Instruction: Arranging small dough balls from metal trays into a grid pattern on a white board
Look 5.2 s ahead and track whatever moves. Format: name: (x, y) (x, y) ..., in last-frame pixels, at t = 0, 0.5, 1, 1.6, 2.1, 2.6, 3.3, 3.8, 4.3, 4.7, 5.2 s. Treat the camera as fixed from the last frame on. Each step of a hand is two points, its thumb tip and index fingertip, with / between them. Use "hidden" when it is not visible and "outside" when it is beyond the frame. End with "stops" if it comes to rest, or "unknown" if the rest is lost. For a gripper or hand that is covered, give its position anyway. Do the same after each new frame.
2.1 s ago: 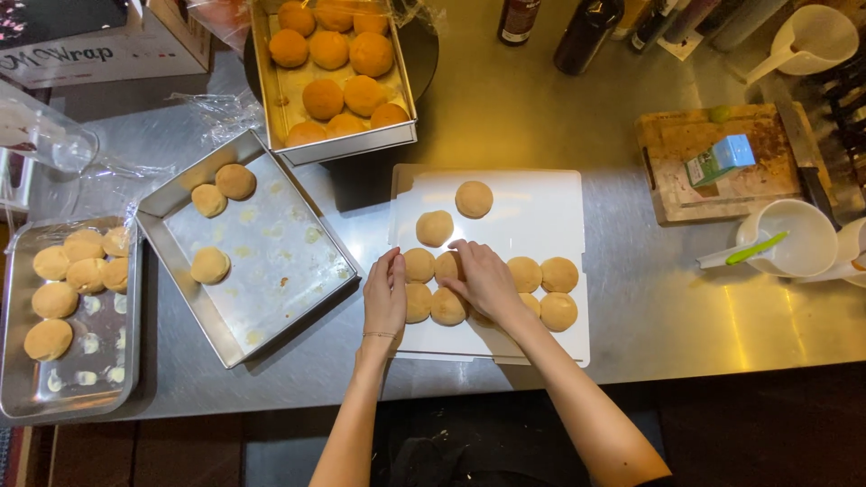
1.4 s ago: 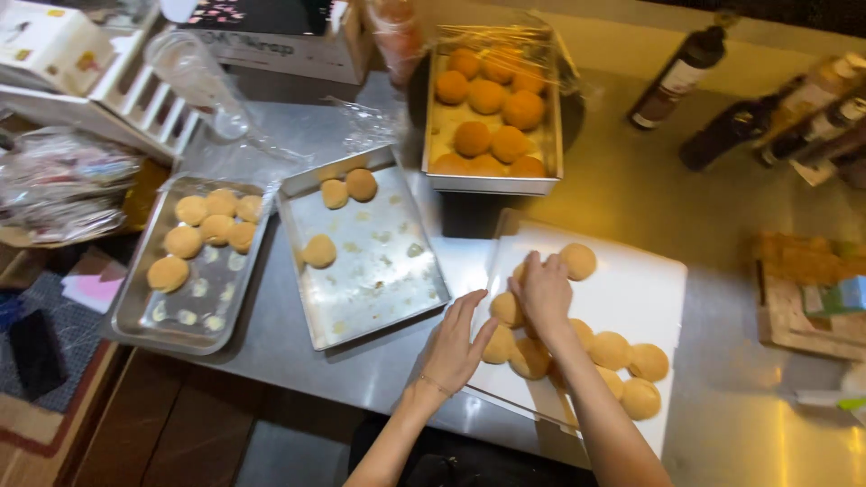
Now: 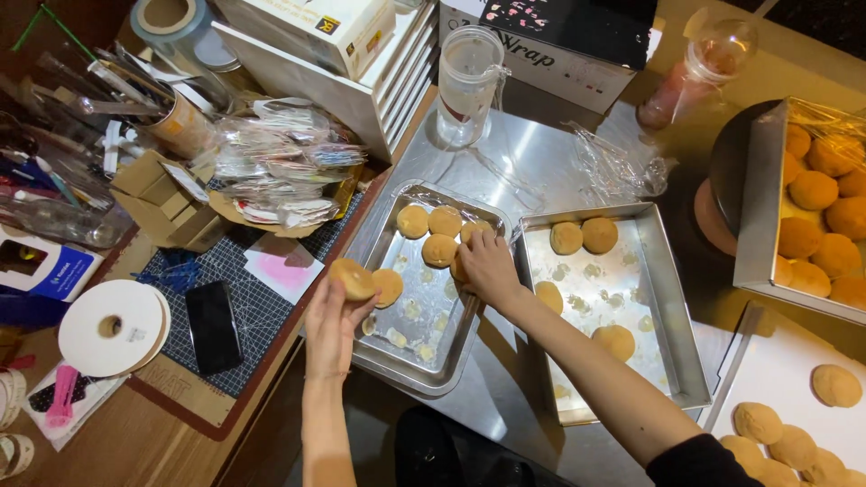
round golden bun: (352, 280) (387, 297) (751, 386) (857, 410) (812, 403) stops
round golden bun: (465, 266) (514, 285) (777, 385) stops
round golden bun: (740, 456) (740, 456) (740, 456) (740, 456) (740, 456) (744, 460) (753, 468) stops
round golden bun: (771, 479) (771, 479) (771, 479) (771, 479) (771, 479) (776, 482) hidden hidden outside stops
left hand: (340, 278)/(345, 262) (367, 303)/(373, 269) (758, 392)/(736, 363) (864, 437)/(850, 383) (821, 409)/(811, 386) (743, 482)/(752, 442) outside/(825, 486) outside outside outside (772, 443)/(752, 401)
right hand: (467, 286)/(466, 250) (498, 306)/(524, 266) (765, 399)/(774, 369) outside outside/(864, 423) outside/(805, 475) outside outside outside outside (772, 449)/(804, 428)

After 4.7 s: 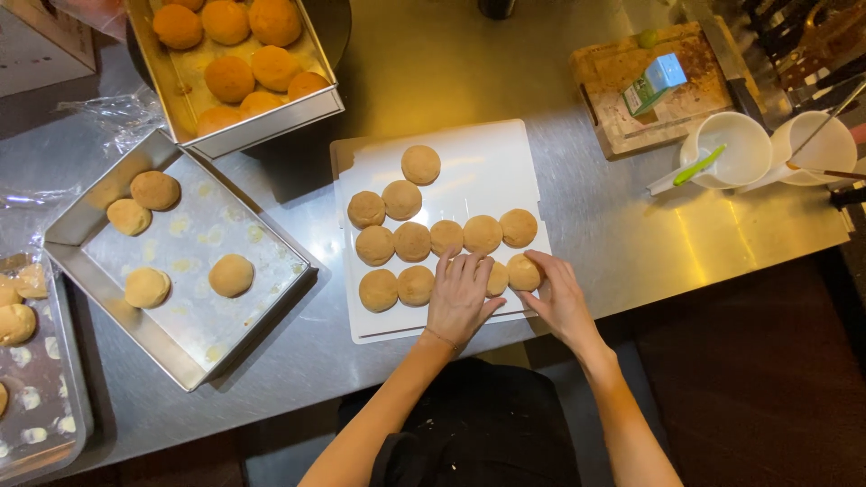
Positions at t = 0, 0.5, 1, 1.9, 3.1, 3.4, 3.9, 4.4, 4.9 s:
small golden bun: (445, 237) hidden hidden (443, 219) hidden hidden (416, 239) (449, 240) (450, 240)
round golden bun: (482, 234) (482, 234) (482, 234) (482, 234) (482, 234) (482, 234) (445, 235) (477, 230) (481, 239)
left hand: (501, 301)/(492, 260) (391, 253)/(356, 232) (391, 259)/(360, 238) (463, 237)/(442, 201) (482, 300)/(470, 248) (487, 297)/(481, 255) (423, 242)/(419, 223) (462, 254)/(447, 224) (462, 242)/(451, 226)
right hand: (517, 294)/(525, 255) (397, 257)/(411, 220) (406, 255)/(417, 225) (486, 289)/(492, 249) (554, 264)/(566, 255) (548, 268)/(561, 258) (426, 243)/(445, 219) (467, 240)/(469, 213) (507, 221)/(515, 198)

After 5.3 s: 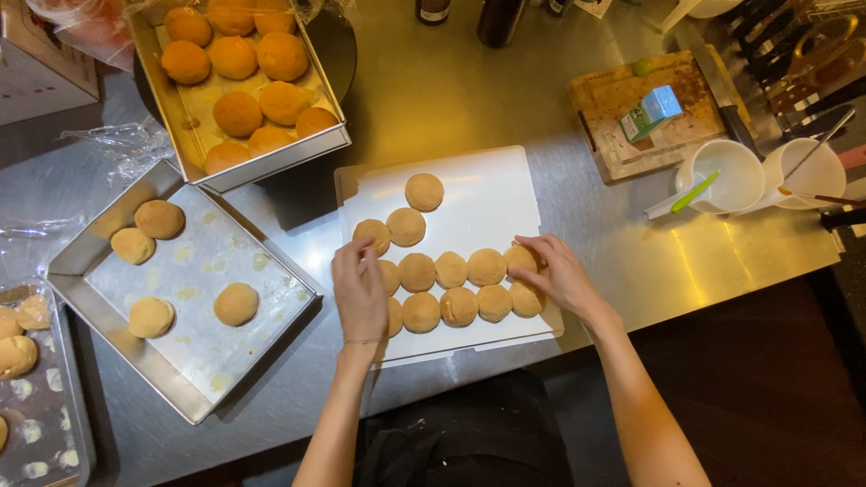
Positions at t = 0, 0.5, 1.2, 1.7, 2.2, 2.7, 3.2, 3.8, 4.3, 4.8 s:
round golden bun: (424, 192) (424, 192) (424, 192) (424, 192) (418, 193) (436, 232) stops
round golden bun: (237, 114) (237, 114) (237, 114) (237, 114) (237, 114) (237, 114) (237, 114) (243, 120) (373, 126) (477, 232)
left hand: (372, 253)/(374, 242) (363, 274)/(357, 270) (384, 256)/(364, 226) (366, 230)/(363, 226) (348, 238)/(346, 225) (417, 227)/(418, 221) (420, 236)/(414, 219) (147, 271)/(131, 241) (127, 191)/(126, 168) (423, 230)/(432, 221)
right hand: (512, 277)/(516, 242) (406, 279)/(407, 261) (392, 254)/(403, 219) (409, 229)/(413, 226) (417, 212)/(408, 178) (425, 236)/(424, 219) (454, 227)/(450, 227) (215, 134)/(230, 97) (341, 133)/(365, 102) (486, 224)/(488, 209)

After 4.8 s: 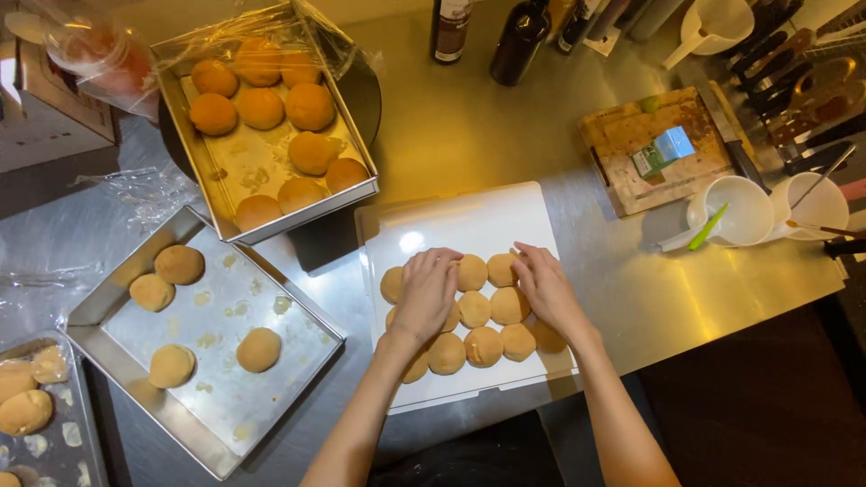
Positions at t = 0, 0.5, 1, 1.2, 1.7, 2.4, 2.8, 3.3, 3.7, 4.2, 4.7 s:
round golden bun: (503, 269) (503, 257) (396, 254) (389, 254) (386, 256) (391, 251) stops
left hand: (453, 271)/(461, 261) (390, 251)/(393, 236) (368, 273)/(372, 259) (369, 269)/(371, 251) (348, 308)/(357, 286) (420, 389)/(392, 350) (419, 383)/(395, 354) (466, 377)/(442, 350) (492, 363)/(481, 330) (461, 360)/(436, 341) (400, 345)/(379, 328)
right hand: (515, 263)/(515, 247) (496, 271)/(507, 241) (387, 270)/(393, 236) (379, 269)/(385, 235) (381, 254)/(388, 225) (433, 384)/(448, 348) (437, 377)/(444, 335) (511, 354)/(530, 327) (511, 357)/(518, 322) (546, 359)/(564, 319) (544, 368)/(561, 325)

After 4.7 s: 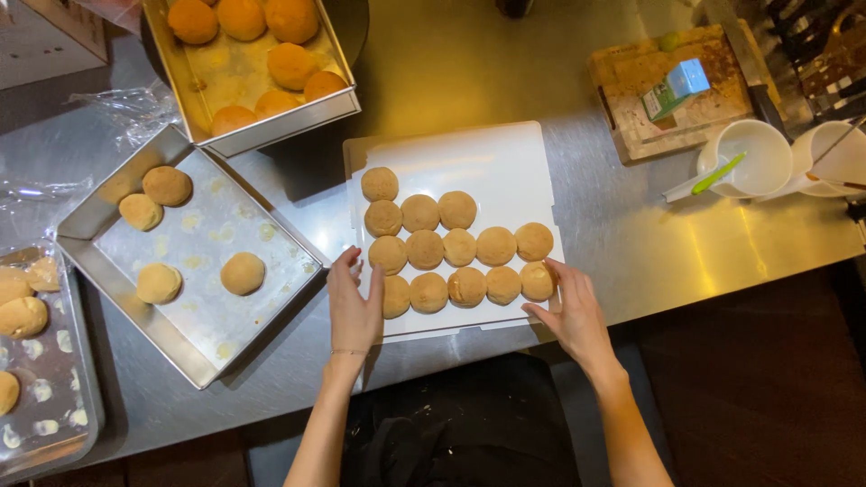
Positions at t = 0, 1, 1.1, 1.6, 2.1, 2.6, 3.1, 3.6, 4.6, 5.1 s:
darker brown bun: (166, 185) (166, 185) (166, 185) (166, 185) (166, 185) (166, 185) (166, 185) (166, 185) (171, 185) (200, 213)
left hand: (378, 270)/(358, 253) (444, 253)/(430, 235) (477, 252)/(449, 226) (477, 255)/(451, 233) (406, 237)/(393, 222) (398, 229)/(363, 203) (375, 184)/(361, 175) (406, 202)/(380, 172) outside (69, 316)/(2, 316)
right hand: (525, 307)/(545, 262) (502, 235)/(515, 216) (488, 243)/(499, 214) (515, 233)/(519, 214) (520, 257)/(538, 226) (403, 232)/(409, 201) (450, 212)/(451, 196) (396, 186)/(392, 169) (177, 206)/(156, 167) (184, 235)/(198, 191)

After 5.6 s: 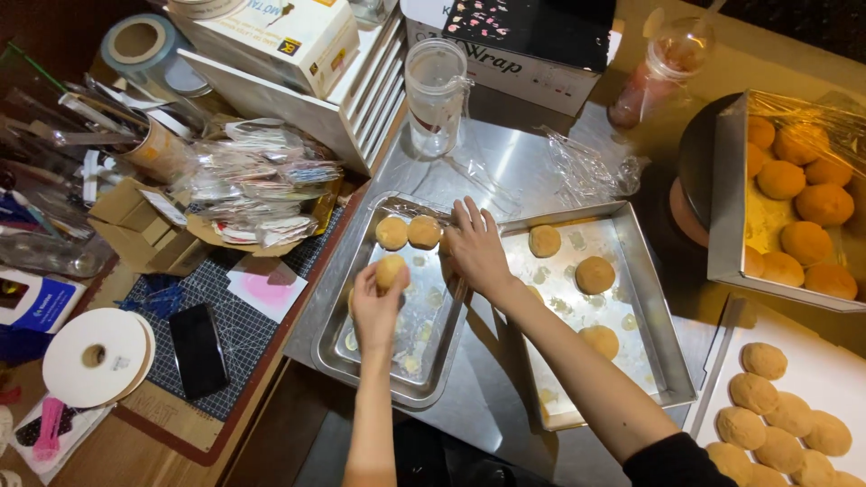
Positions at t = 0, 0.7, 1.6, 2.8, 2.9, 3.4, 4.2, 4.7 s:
round golden bun: (391, 272) (279, 358) (288, 368) outside outside outside outside outside
round golden bun: (424, 231) (424, 231) (424, 224) hidden hidden outside (865, 454) (825, 431)
left hand: (412, 272)/(381, 266) (270, 365)/(278, 342) (286, 344)/(297, 343) outside outside outside outside (839, 455)/(838, 418)
right hand: (452, 256)/(452, 235) (378, 288)/(385, 274) (427, 244)/(428, 224) outside outside outside outside (863, 464)/outside

